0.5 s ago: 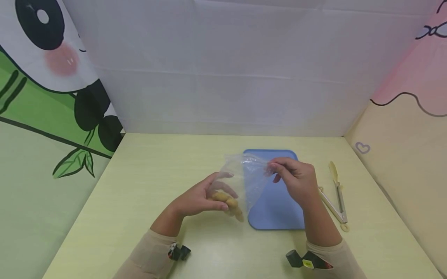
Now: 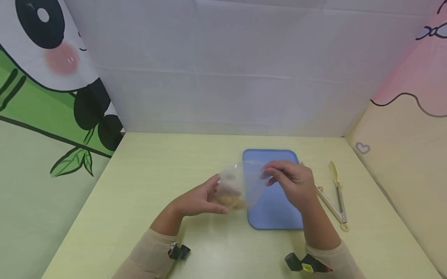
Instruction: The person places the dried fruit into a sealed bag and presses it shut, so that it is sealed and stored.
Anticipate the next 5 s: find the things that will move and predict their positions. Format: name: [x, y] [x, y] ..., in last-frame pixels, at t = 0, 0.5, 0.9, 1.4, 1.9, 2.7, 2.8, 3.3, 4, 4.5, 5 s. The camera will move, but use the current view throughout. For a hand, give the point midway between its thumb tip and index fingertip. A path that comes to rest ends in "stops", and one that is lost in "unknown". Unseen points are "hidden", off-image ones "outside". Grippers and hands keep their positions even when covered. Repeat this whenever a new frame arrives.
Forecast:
clear zip bag of dried fruit: [239, 186] [244, 192] [244, 189] [246, 192] [237, 189] [230, 189] [228, 188] [231, 188] [232, 190] [230, 193] [230, 194]
left hand: [225, 192] [218, 177] [218, 183] [221, 188] [214, 180] [209, 177] [209, 176] [204, 174] [208, 177] [213, 180] [212, 182]
right hand: [260, 172] [254, 174] [254, 173] [252, 175] [254, 174] [249, 171] [244, 173] [230, 203] [236, 202] [234, 192] [238, 185]

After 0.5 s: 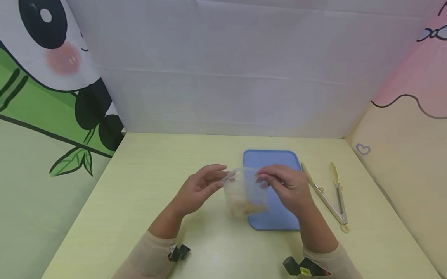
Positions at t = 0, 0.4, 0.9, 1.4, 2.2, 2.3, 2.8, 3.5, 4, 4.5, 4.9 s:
clear zip bag of dried fruit: [244, 192] [245, 189] [246, 192] [237, 190] [230, 189] [228, 188] [231, 189] [233, 191] [230, 194] stops
left hand: [219, 177] [219, 184] [222, 188] [214, 180] [210, 177] [209, 177] [205, 174] [208, 177] [214, 181] [212, 182] [210, 183]
right hand: [255, 175] [255, 173] [253, 176] [254, 174] [250, 172] [245, 174] [231, 204] [236, 203] [234, 193] [239, 185] [240, 183]

